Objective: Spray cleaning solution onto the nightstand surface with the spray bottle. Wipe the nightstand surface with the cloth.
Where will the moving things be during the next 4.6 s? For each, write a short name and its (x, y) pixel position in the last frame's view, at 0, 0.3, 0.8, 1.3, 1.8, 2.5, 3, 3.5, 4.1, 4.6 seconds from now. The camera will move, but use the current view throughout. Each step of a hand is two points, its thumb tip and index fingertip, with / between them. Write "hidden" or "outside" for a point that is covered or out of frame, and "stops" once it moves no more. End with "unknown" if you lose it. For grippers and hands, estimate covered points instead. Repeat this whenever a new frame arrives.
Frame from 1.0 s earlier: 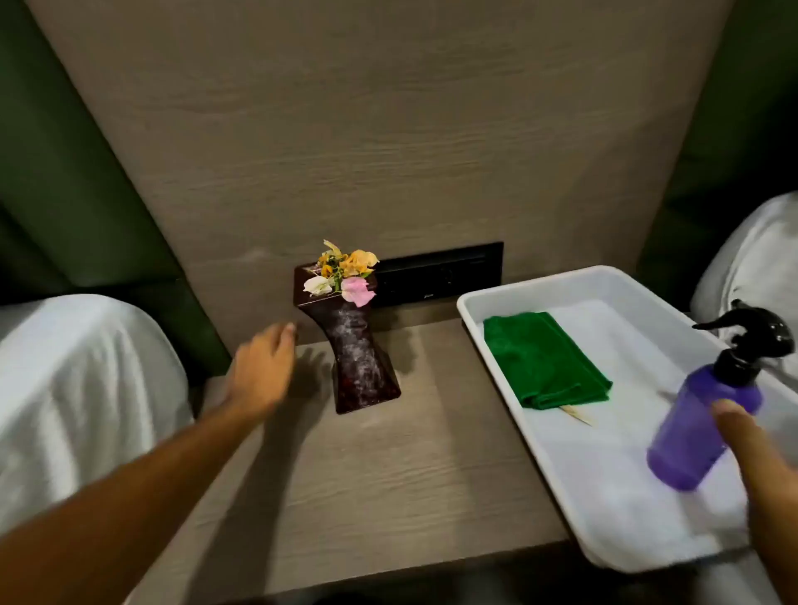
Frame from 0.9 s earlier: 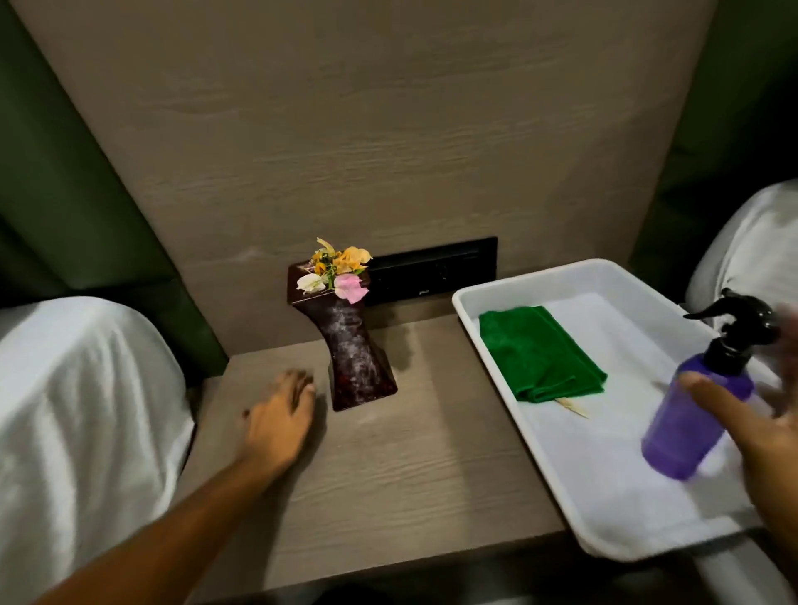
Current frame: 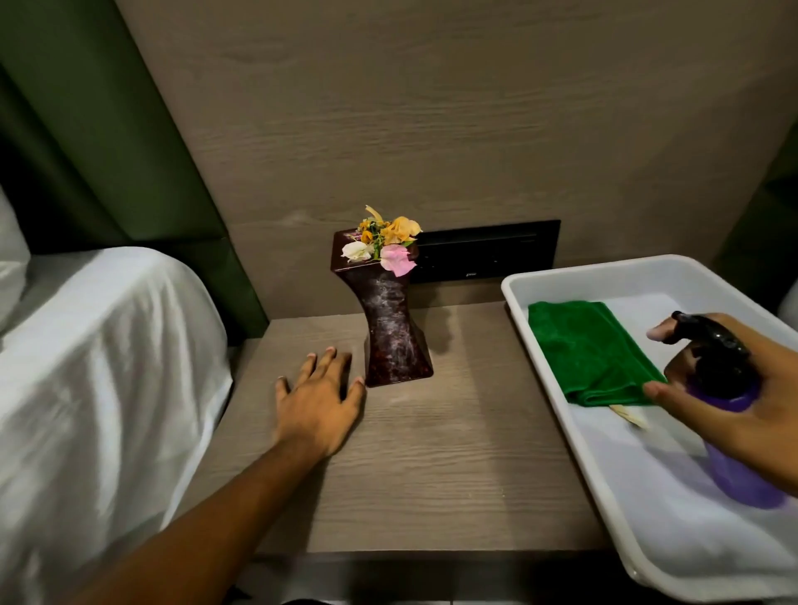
purple spray bottle: (736, 430) (563, 369) (494, 354) (448, 334) (456, 375) (467, 384) (663, 405) (755, 418) stops
green cloth: (591, 353) (591, 353) (591, 353) (591, 353) (591, 353) (591, 353) (591, 353) (591, 353) (570, 344) (580, 337)
left hand: (359, 374)/(344, 346) (359, 373)/(342, 346) (357, 372)/(346, 347) (357, 373)/(346, 348) (357, 373)/(346, 347) (354, 373)/(346, 350) (353, 373)/(343, 349) (356, 373)/(344, 346) (357, 377)/(345, 349) (319, 197)/(323, 210)
right hand: (652, 385)/(651, 330) (482, 394)/(492, 285) (440, 373)/(416, 328) (439, 350)/(417, 314) (458, 397)/(444, 372) (466, 408)/(446, 388) (601, 345)/(611, 300) (742, 331)/outside (532, 353)/(562, 340) (592, 298)/(588, 315)

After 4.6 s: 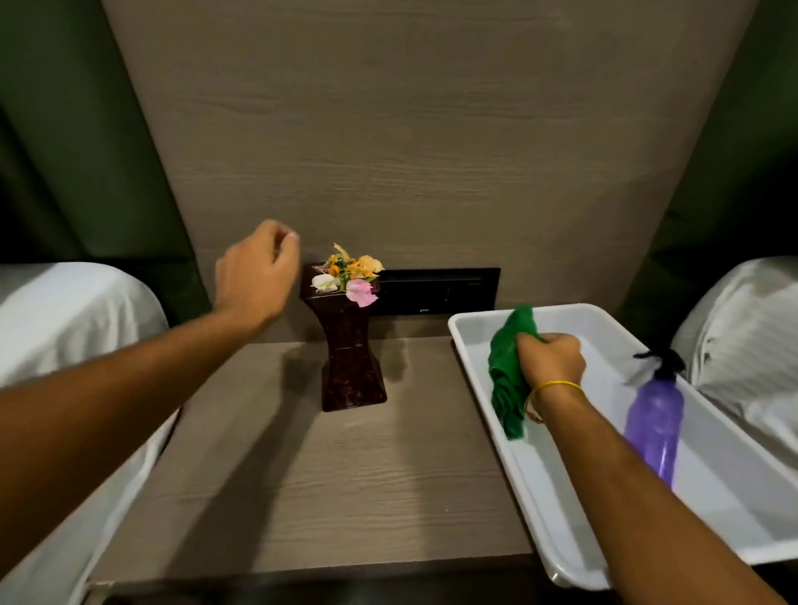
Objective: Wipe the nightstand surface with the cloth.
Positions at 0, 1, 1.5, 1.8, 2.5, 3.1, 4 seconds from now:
green cloth: (511, 368) (331, 372) (335, 410) (344, 425) (384, 302) (402, 433) (519, 412)
left hand: (292, 232)/(293, 244) (355, 253)/(359, 257) (361, 249)/(361, 268) (357, 250)/(347, 270) (359, 253)/(349, 272) (358, 251)/(350, 273) (363, 253)/(361, 273)
right hand: (520, 335)/(517, 349) (336, 402)/(318, 385) (330, 409)/(315, 404) (338, 417)/(319, 415) (369, 340)/(372, 308) (383, 401)/(378, 409) (477, 379)/(492, 386)

